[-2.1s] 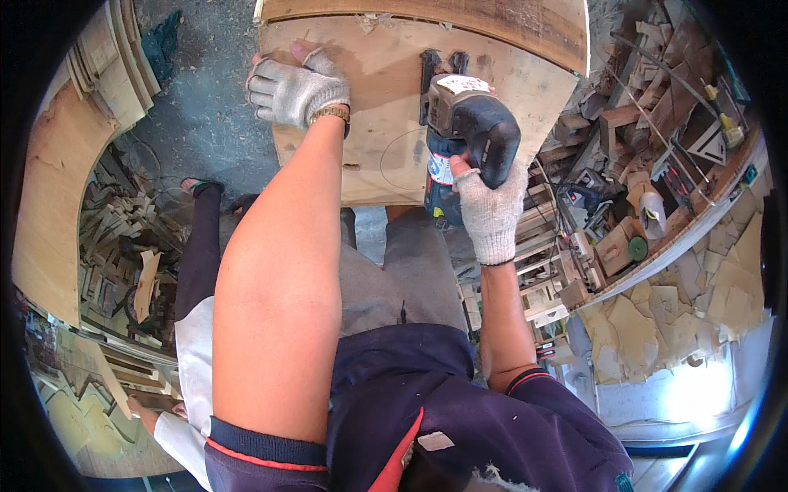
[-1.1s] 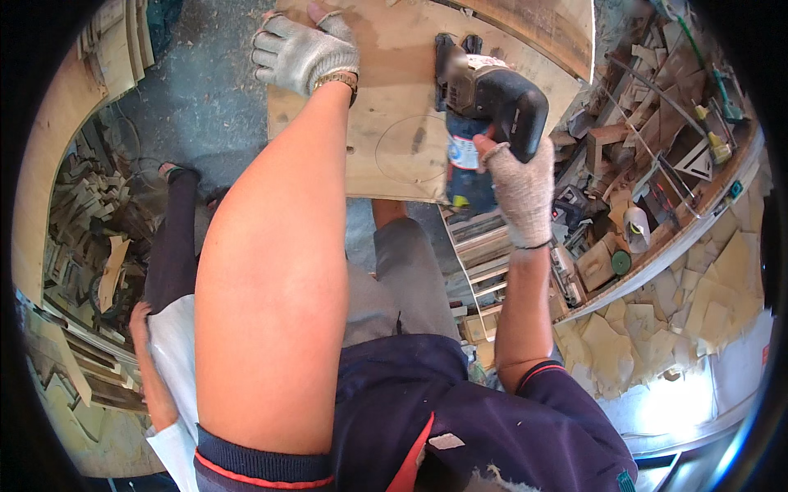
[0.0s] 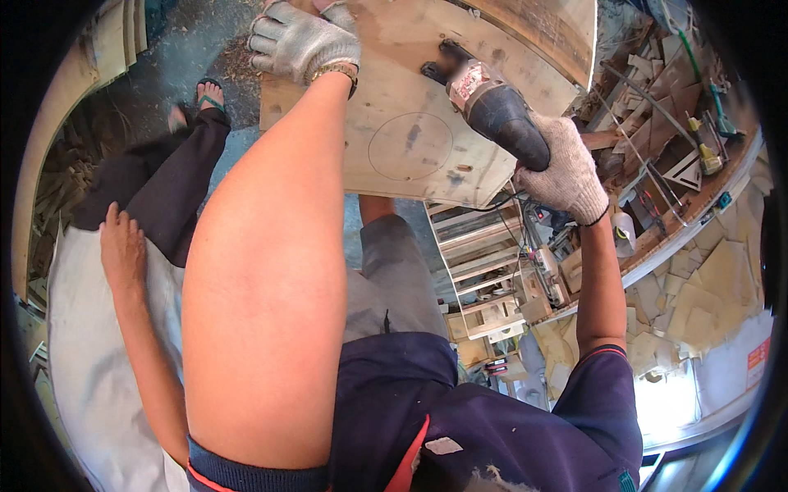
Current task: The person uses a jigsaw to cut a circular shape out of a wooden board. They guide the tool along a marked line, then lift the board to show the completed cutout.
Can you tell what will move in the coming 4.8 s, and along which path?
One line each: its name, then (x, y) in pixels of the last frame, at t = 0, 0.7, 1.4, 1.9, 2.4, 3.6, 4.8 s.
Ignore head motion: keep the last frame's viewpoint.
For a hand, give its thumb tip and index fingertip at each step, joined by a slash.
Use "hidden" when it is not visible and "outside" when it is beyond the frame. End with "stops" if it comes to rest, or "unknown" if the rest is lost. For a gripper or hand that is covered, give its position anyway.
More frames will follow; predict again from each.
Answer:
black and blue jigsaw: (488, 106) (479, 114) (469, 116) (455, 114) (452, 109) (447, 101) (458, 161)
left hand: outside/(270, 3) outside/(267, 13) (313, 2)/(261, 17) (306, 4)/(253, 19) (296, 8)/(249, 19) (298, 7)/(241, 20) outside/(249, 12)
right hand: (517, 166)/(518, 137) (487, 170)/(495, 148) (466, 171)/(473, 156) (439, 165)/(456, 147) (426, 161)/(441, 143) (409, 143)/(426, 135) (432, 216)/(452, 194)

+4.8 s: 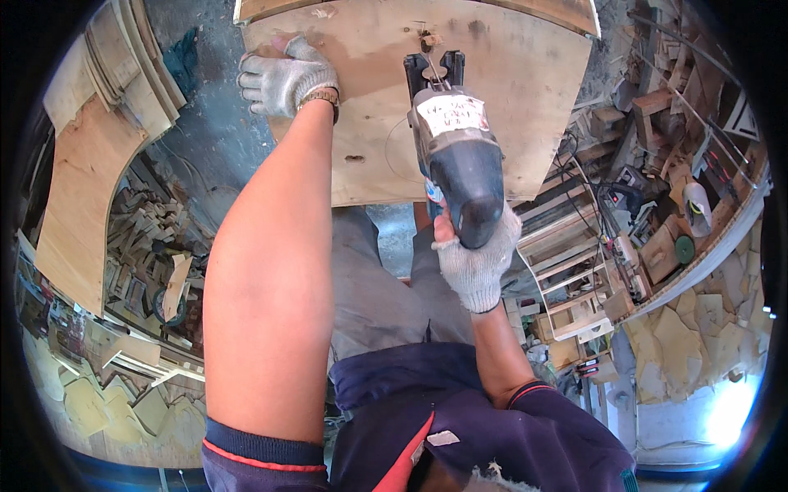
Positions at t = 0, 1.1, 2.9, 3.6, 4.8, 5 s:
black and blue jigsaw: (458, 154) (512, 172) (476, 197) (472, 195) (466, 205) (465, 206)
left hand: (281, 36)/(245, 65) (275, 36)/(244, 65) (273, 70)/(225, 85) (295, 128)/(281, 133) (294, 137)/(286, 142) (295, 137)/(289, 143)
right hand: (440, 218)/(460, 190) (489, 228)/(530, 211) (508, 232)/(501, 202) (500, 223)/(499, 197) (489, 238)/(489, 213) (487, 240)/(487, 214)

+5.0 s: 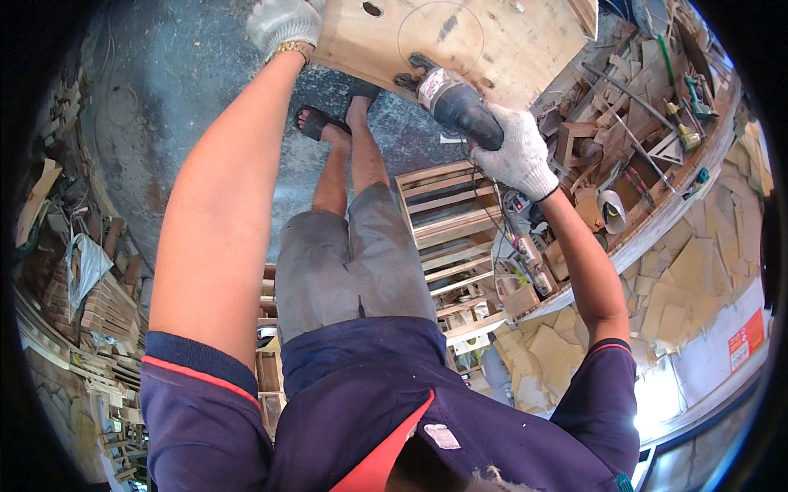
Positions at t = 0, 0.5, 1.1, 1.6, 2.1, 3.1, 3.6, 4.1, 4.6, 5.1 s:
black and blue jigsaw: (457, 103) (445, 98) (435, 95) (428, 91) (418, 90) (402, 83) (399, 71) (390, 69) (384, 58) (380, 49)
left hand: outside outside outside outside outside outside outside/(263, 0) outside/(256, 6) outside outside
right hand: (472, 145)/(476, 120) (458, 136)/(466, 118) (444, 134)/(453, 116) (425, 132)/(441, 118) (411, 130)/(430, 118) (384, 125)/(409, 110) (373, 114)/(409, 101) (357, 110)/(396, 94) (344, 89)/(380, 88) (337, 70)/(369, 75)

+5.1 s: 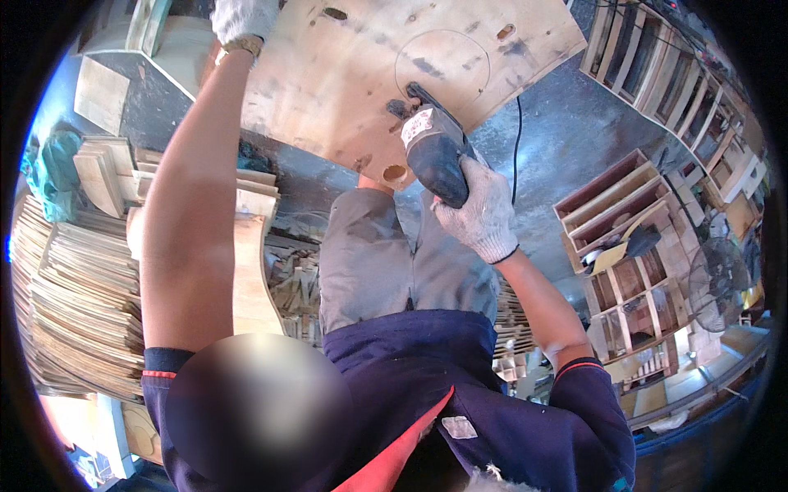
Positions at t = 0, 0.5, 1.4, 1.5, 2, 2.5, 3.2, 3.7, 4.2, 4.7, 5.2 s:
black and blue jigsaw: (433, 149) (420, 148) (416, 142) (415, 141) (408, 136) (400, 133) (388, 127) (386, 120) (385, 112) (383, 104) (380, 95)
right hand: (437, 198)/(452, 172) (415, 199)/(435, 172) (410, 192)/(429, 169) (409, 191)/(428, 168) (399, 188)/(420, 164) (379, 187)/(407, 164) (358, 180)/(386, 156) (355, 172)/(380, 154) (352, 156)/(380, 141) (340, 147)/(368, 134) (324, 132)/(355, 122)

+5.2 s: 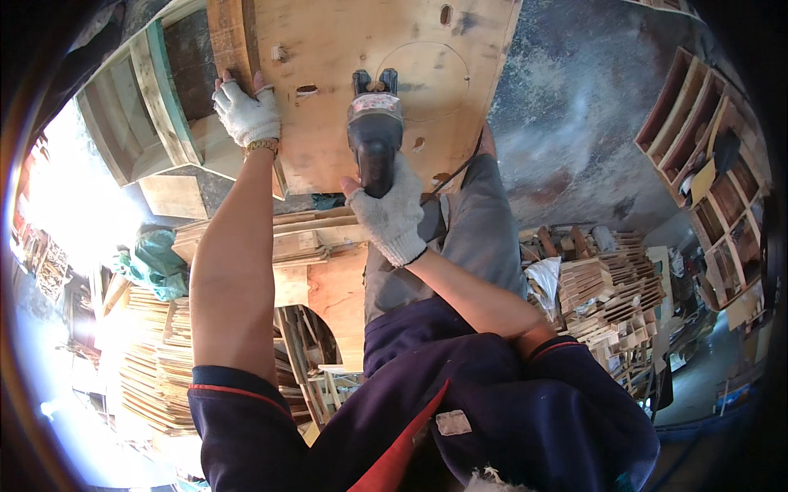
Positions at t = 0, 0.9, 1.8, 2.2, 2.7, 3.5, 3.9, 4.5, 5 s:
black and blue jigsaw: (376, 132) (414, 190) (495, 149) (484, 130) (484, 126) (492, 113) (492, 106) (491, 98) (490, 88)
right hand: (344, 183)/(370, 161) (397, 264)/(421, 226) (487, 211)/(496, 188) (476, 167)/(479, 155) (474, 154)/(483, 147) (489, 153)/(502, 140) (493, 147)/(505, 136) (491, 140)/(502, 126) (500, 130)/(508, 113)

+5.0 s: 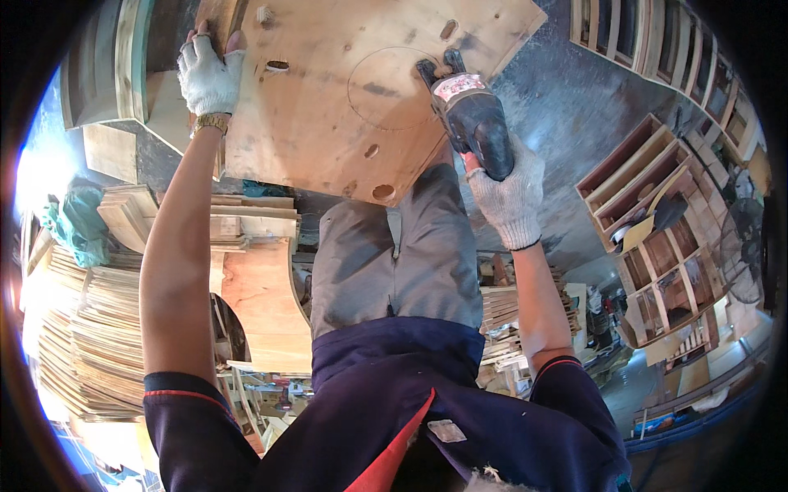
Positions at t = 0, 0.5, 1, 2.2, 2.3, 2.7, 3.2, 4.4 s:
black and blue jigsaw: (470, 114) (469, 102) (471, 89) (466, 63) (463, 62) (460, 54) (455, 47) (421, 36)
left hand: (240, 34)/(202, 23) (269, 50)/(271, 15) (273, 63)/(279, 16) (285, 77)/(263, 74) (300, 115)/(268, 114) (310, 112)/(291, 124) (312, 112)/(288, 122) (308, 113)/(284, 125)
right hand: (468, 158)/(480, 143) (478, 149)/(485, 134) (493, 136)/(495, 109) (503, 101)/(502, 76) (502, 98)/(498, 72) (495, 82)/(494, 58) (493, 68)/(494, 48) (469, 43)/(451, 31)

